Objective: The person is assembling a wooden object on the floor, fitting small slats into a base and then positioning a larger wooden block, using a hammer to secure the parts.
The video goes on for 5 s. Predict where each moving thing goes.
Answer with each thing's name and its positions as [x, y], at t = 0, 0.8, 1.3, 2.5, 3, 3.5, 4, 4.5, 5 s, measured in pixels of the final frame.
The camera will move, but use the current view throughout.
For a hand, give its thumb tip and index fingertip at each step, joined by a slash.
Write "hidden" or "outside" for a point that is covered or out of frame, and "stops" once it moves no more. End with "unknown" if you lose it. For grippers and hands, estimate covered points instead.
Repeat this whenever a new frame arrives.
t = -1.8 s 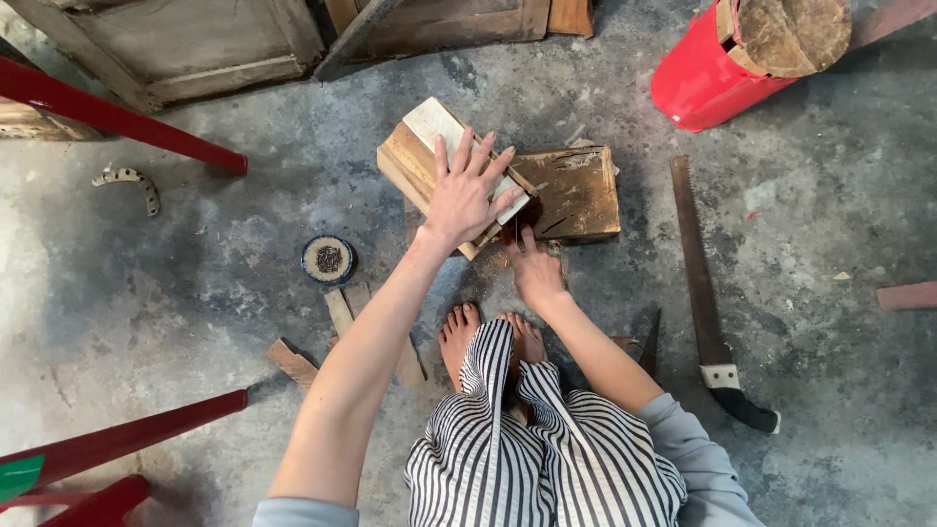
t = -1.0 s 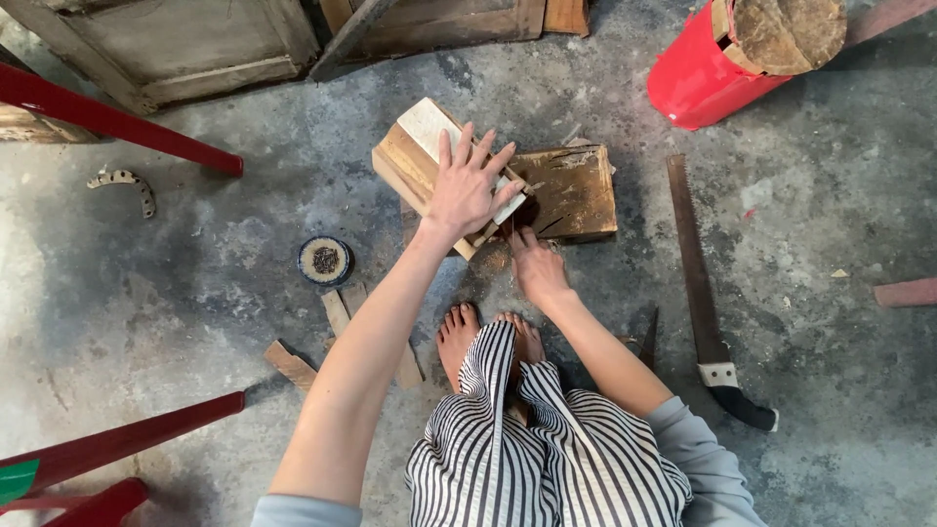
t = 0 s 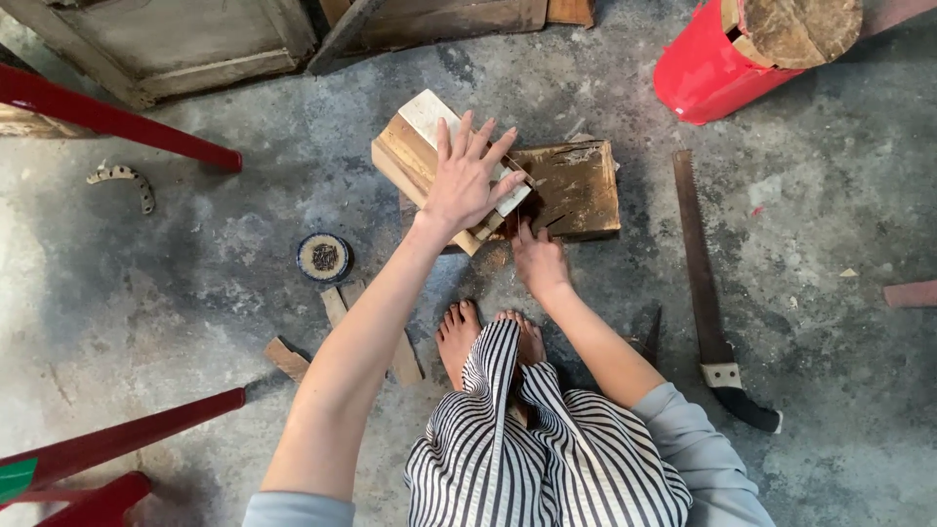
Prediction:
faceted wooden slat container: [445, 167] [471, 167] stops
left hand: [525, 173]/[512, 134] [330, 273]/[325, 268] [333, 266]/[321, 264] [313, 264]/[315, 252] [313, 266]/[313, 251] [316, 263]/[309, 251] [319, 259]/[310, 246] [337, 263]/[333, 253] [340, 257]/[330, 259]

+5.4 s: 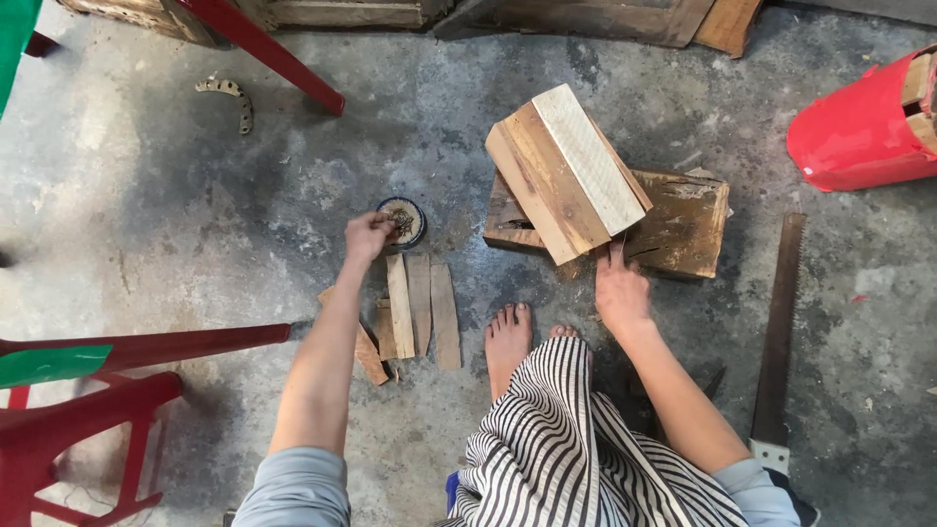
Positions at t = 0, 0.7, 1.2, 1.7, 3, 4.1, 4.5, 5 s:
faceted wooden slat container: [567, 173] [569, 175] [569, 174] [569, 175] [536, 190] [530, 201] stops
left hand: [398, 227]/[394, 222] [392, 243]/[400, 207] [382, 215]/[388, 206] [393, 211]/[393, 203] [589, 306]/[599, 300] [576, 289]/[583, 287] [575, 287]/[579, 281] [581, 292]/[585, 287]
right hand: [610, 283]/[604, 254] [611, 289]/[606, 251] [612, 288]/[607, 252] [611, 287]/[605, 254] [616, 268]/[601, 257] [620, 269]/[602, 248] [631, 252]/[627, 237] [603, 227]/[607, 180]

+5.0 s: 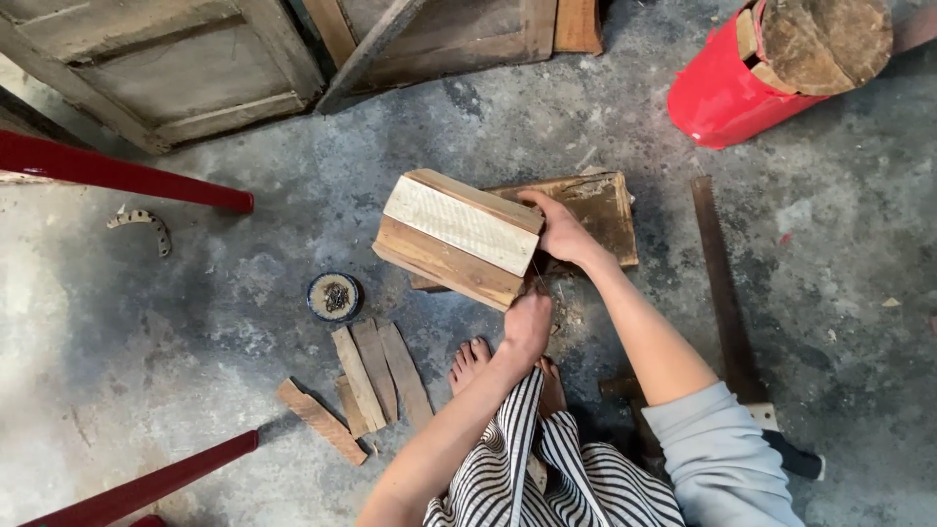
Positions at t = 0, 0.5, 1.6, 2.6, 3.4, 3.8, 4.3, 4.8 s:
faceted wooden slat container: [458, 237] [462, 239] [460, 216] [482, 186] [454, 203] [452, 204] [456, 200] [458, 197]
left hand: [532, 303]/[536, 297] [535, 304]/[539, 300] [523, 300]/[525, 297] [498, 303]/[499, 302] [501, 313]/[501, 307] [503, 311]/[500, 308] [504, 305]/[503, 300] [490, 282]/[493, 273]
right hand: [527, 241]/[517, 196] [521, 238]/[512, 205] [516, 211]/[513, 205] [521, 239]/[538, 231] [498, 250]/[515, 220] [502, 257]/[511, 224] stops

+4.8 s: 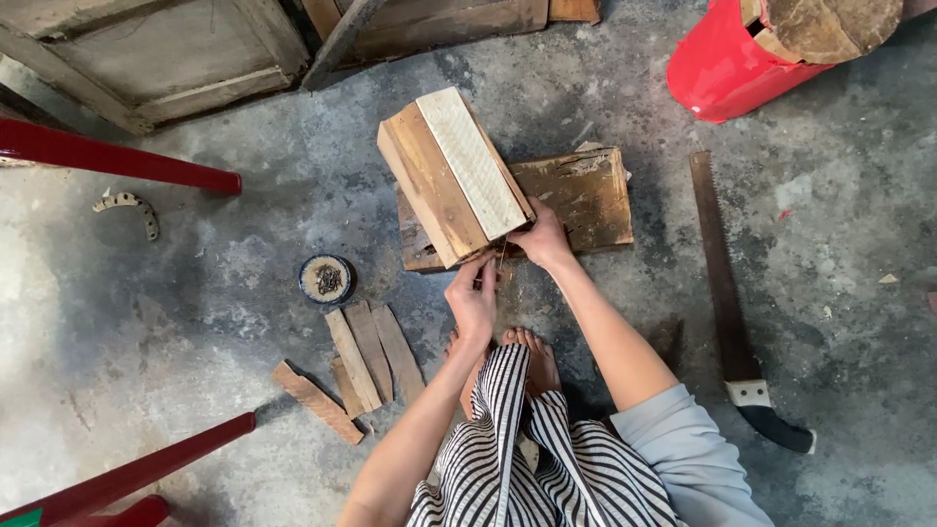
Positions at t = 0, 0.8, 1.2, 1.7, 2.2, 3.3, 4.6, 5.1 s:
faceted wooden slat container: [454, 176] [456, 172] [457, 172] [458, 172] [462, 174] [474, 161] [476, 160] [483, 161]
left hand: [488, 262]/[492, 253] [486, 250]/[491, 242] [483, 251]/[485, 242] [482, 252]/[494, 256] [504, 263]/[508, 254] [450, 208]/[452, 203] [447, 239]/[454, 226] [452, 242]/[460, 229]
right hand: [505, 234]/[514, 207] [507, 233]/[516, 203] [505, 232]/[516, 203] [507, 234]/[516, 203] [506, 236]/[514, 205] [520, 236]/[532, 219] [501, 234]/[526, 217] [504, 239]/[519, 236]

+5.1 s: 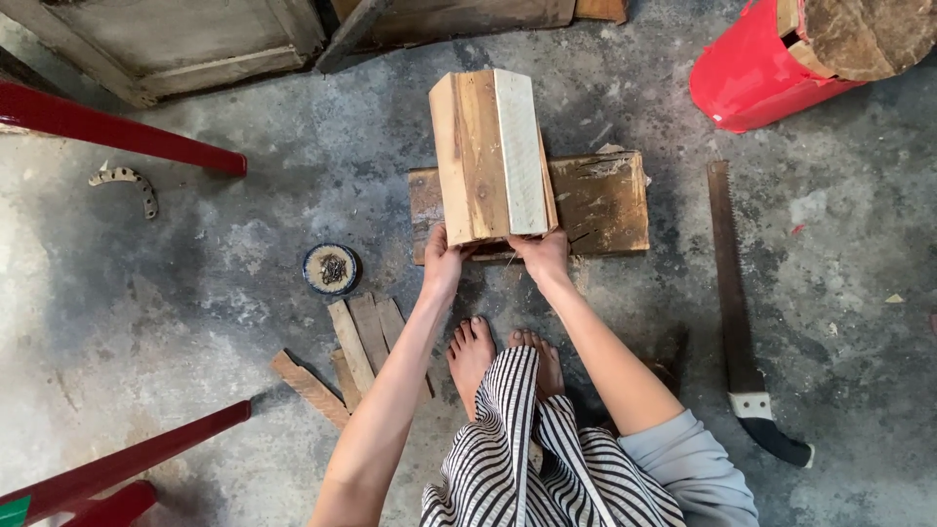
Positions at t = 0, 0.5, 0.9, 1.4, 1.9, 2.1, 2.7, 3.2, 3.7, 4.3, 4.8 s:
left hand: [456, 238]/[465, 225] [444, 241]/[450, 235] [480, 267]/[486, 260] [484, 252]/[488, 249] [481, 249]/[481, 245] [484, 246]/[487, 241] [486, 247]/[488, 243] [493, 253]/[495, 248] [496, 269]/[498, 266] [492, 249]/[498, 244] [488, 243]/[485, 248]
right hand: [508, 238]/[524, 235] [504, 235]/[521, 234] [500, 235]/[526, 233] [504, 237]/[526, 233] [509, 230]/[532, 216] [511, 239]/[525, 225] [509, 237]/[526, 224] [505, 233]/[522, 231] [507, 231]/[522, 230] [510, 236]/[520, 232] [504, 233]/[524, 225]

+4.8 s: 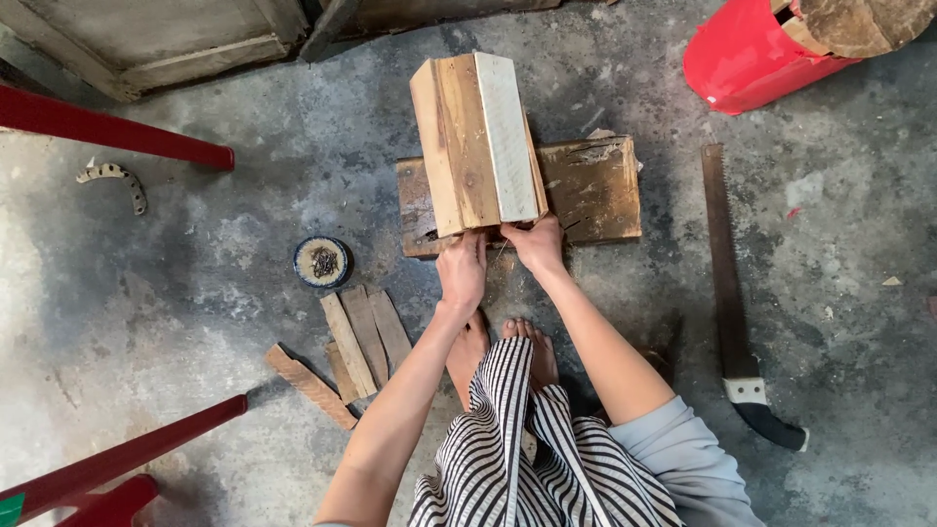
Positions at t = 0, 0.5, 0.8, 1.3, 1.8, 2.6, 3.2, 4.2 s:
faceted wooden slat container: [476, 143] [471, 152] [460, 156] [460, 157] [457, 157] stops
right hand: [497, 228]/[517, 219] [501, 228]/[522, 214] [499, 223]/[523, 203] [500, 219]/[523, 202] [499, 221]/[527, 196] [501, 224]/[522, 203] [499, 222]/[522, 204] [633, 407]/[659, 393]

